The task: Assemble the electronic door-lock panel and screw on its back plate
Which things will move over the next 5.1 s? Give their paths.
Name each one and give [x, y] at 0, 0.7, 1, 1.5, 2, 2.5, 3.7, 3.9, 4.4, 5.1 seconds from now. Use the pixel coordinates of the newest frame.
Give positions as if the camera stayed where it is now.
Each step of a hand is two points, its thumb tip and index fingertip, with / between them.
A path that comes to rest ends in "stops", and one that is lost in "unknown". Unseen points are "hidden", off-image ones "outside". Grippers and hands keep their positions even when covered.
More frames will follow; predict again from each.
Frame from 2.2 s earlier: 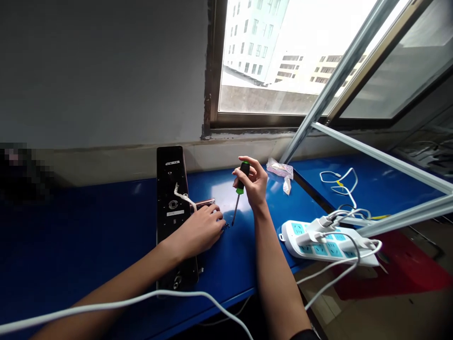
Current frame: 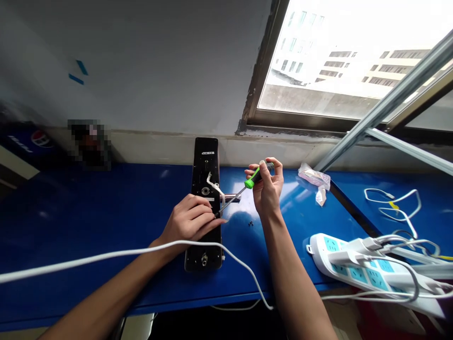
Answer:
green and black screwdriver: [248, 184] [246, 186] [245, 186] [237, 181] [225, 156] [237, 158] [240, 245] [238, 243] [232, 270] [231, 273]
small black screw: [216, 215] [215, 215] [214, 215] [207, 211] hidden hidden hidden hidden hidden hidden
left hand: [223, 219]/[215, 220] [219, 217]/[211, 222] [218, 217]/[209, 221] [214, 209]/[204, 218] [218, 211]/[204, 177] [216, 207]/[206, 177] [214, 236]/[199, 200] [215, 235]/[201, 202] stops
right hand: [263, 163]/[267, 160] [258, 164]/[265, 162] [256, 165]/[265, 162] [244, 163]/[258, 148] [220, 149]/[223, 110] [231, 149]/[231, 114] [228, 236]/[235, 212] [226, 235]/[233, 213] [239, 254]/[220, 240] [238, 256]/[221, 243]

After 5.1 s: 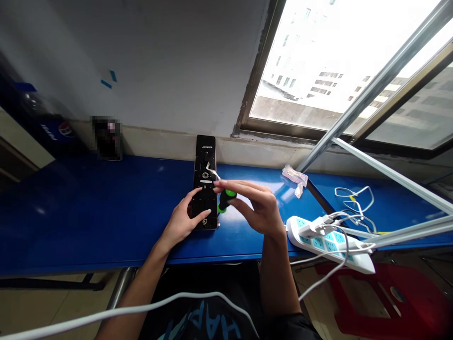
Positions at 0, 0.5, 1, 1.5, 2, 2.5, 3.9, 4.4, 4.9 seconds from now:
green and black screwdriver: [224, 204] [225, 204] [225, 203] [224, 201] [221, 203] [232, 193] [253, 180] [250, 183] [256, 175]
left hand: [209, 209]/[202, 189] [210, 209]/[203, 188] [210, 209]/[202, 188] [210, 209]/[202, 188] [209, 210]/[202, 188] [209, 206]/[200, 184] [236, 212]/[239, 212] [233, 211]/[236, 212] [238, 203]/[237, 207]
right hand: [228, 201]/[219, 183] [225, 206]/[221, 187] [225, 199]/[218, 181] [229, 196]/[218, 178] [220, 203]/[210, 183] [227, 196]/[229, 167] [249, 178]/[253, 158] [245, 180]/[248, 161] [251, 170]/[262, 148]

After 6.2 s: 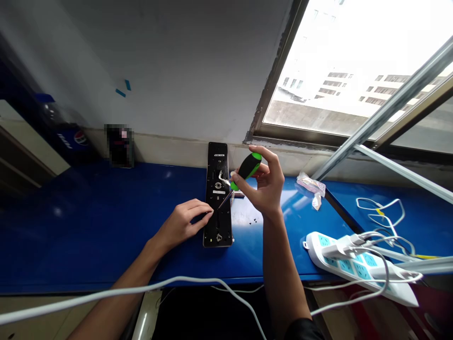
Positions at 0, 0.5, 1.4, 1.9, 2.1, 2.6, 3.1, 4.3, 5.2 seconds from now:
green and black screwdriver: [237, 182] [239, 183] [233, 179] [217, 184] [213, 186] [213, 188] [210, 187] [212, 189] [216, 192]
small black screw: [214, 212] [210, 210] [207, 206] [206, 206] hidden hidden hidden hidden hidden
left hand: [211, 216]/[215, 214] [210, 215]/[211, 215] [207, 213]/[208, 212] [209, 215]/[209, 210] [208, 214]/[208, 211] [209, 215]/[209, 205] stops
right hand: [234, 177]/[249, 150] [235, 178]/[256, 155] [229, 180]/[253, 152] [211, 192]/[221, 162] [205, 195]/[211, 167] [215, 187]/[211, 169] [223, 183]/[210, 166] [224, 187]/[212, 169] [216, 196]/[214, 176]

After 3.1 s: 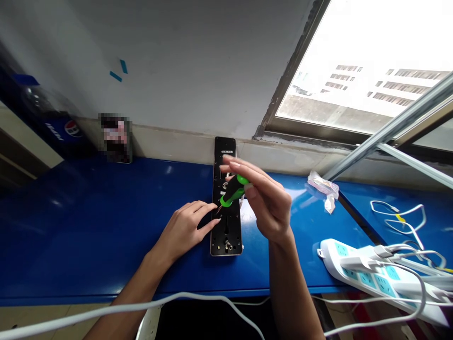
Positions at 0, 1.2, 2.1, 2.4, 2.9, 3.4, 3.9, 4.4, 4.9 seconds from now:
green and black screwdriver: [229, 196] [231, 199] [235, 202] [233, 200] [234, 199] [229, 198] [224, 197] [273, 184] [282, 188]
left hand: [217, 219]/[217, 207] [217, 219]/[218, 207] [217, 219]/[218, 207] [217, 218]/[218, 207] [217, 218]/[218, 206] [219, 216]/[221, 201] [220, 217]/[221, 205] [222, 217]/[224, 200] [246, 217]/[252, 208]
right hand: [244, 191]/[230, 169] [244, 195]/[233, 173] [234, 206]/[235, 183] [236, 201]/[231, 176] [227, 201]/[226, 183] [219, 205]/[217, 183] [219, 205]/[211, 180] [264, 183]/[282, 156] [277, 183]/[286, 162]

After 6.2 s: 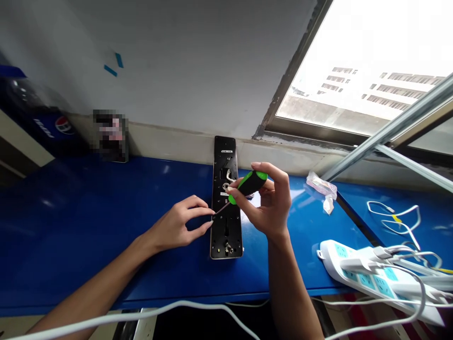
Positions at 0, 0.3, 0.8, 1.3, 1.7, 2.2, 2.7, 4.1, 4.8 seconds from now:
green and black screwdriver: [241, 192] [238, 193] [237, 194] [237, 196] [237, 196] [239, 197] [239, 193] [269, 140] [263, 143]
left hand: [209, 222]/[216, 215] [211, 224]/[216, 215] [212, 224]/[217, 214] [213, 224]/[217, 212] [213, 223]/[216, 212] [213, 224]/[217, 212] [213, 224]/[217, 212] [241, 179]/[240, 178] [239, 184]/[238, 177]
right hand: [231, 192]/[251, 167] [224, 196]/[246, 169] [217, 198]/[237, 172] [223, 194]/[226, 191] [230, 196]/[222, 183] [229, 195]/[222, 180] [227, 195]/[229, 179] [260, 148]/[273, 116] [253, 152]/[267, 122]

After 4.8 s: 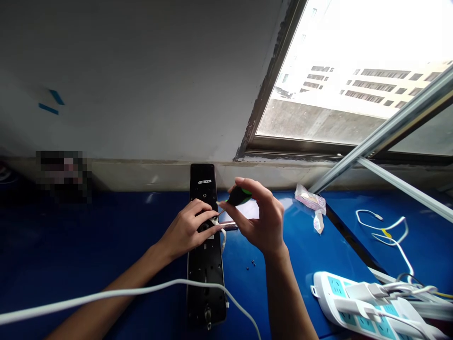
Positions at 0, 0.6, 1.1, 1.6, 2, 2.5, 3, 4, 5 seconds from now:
green and black screwdriver: [234, 199] [228, 200] [232, 201] [237, 201] [228, 203] [227, 206] [233, 201] [230, 208] [270, 245]
left hand: [220, 226]/[219, 216] [216, 231]/[216, 218] [217, 234]/[216, 219] [216, 235]/[216, 220] [217, 236]/[215, 220] [213, 238]/[217, 220] [211, 238]/[218, 220] [210, 242]/[216, 220] [244, 269]/[243, 265]
right hand: [225, 205]/[234, 180] [231, 198]/[221, 177] [230, 202]/[225, 180] [237, 195]/[232, 176] [233, 198]/[225, 178] [240, 202]/[231, 182] [239, 202]/[233, 176] [230, 210]/[221, 194] [263, 232]/[260, 218]

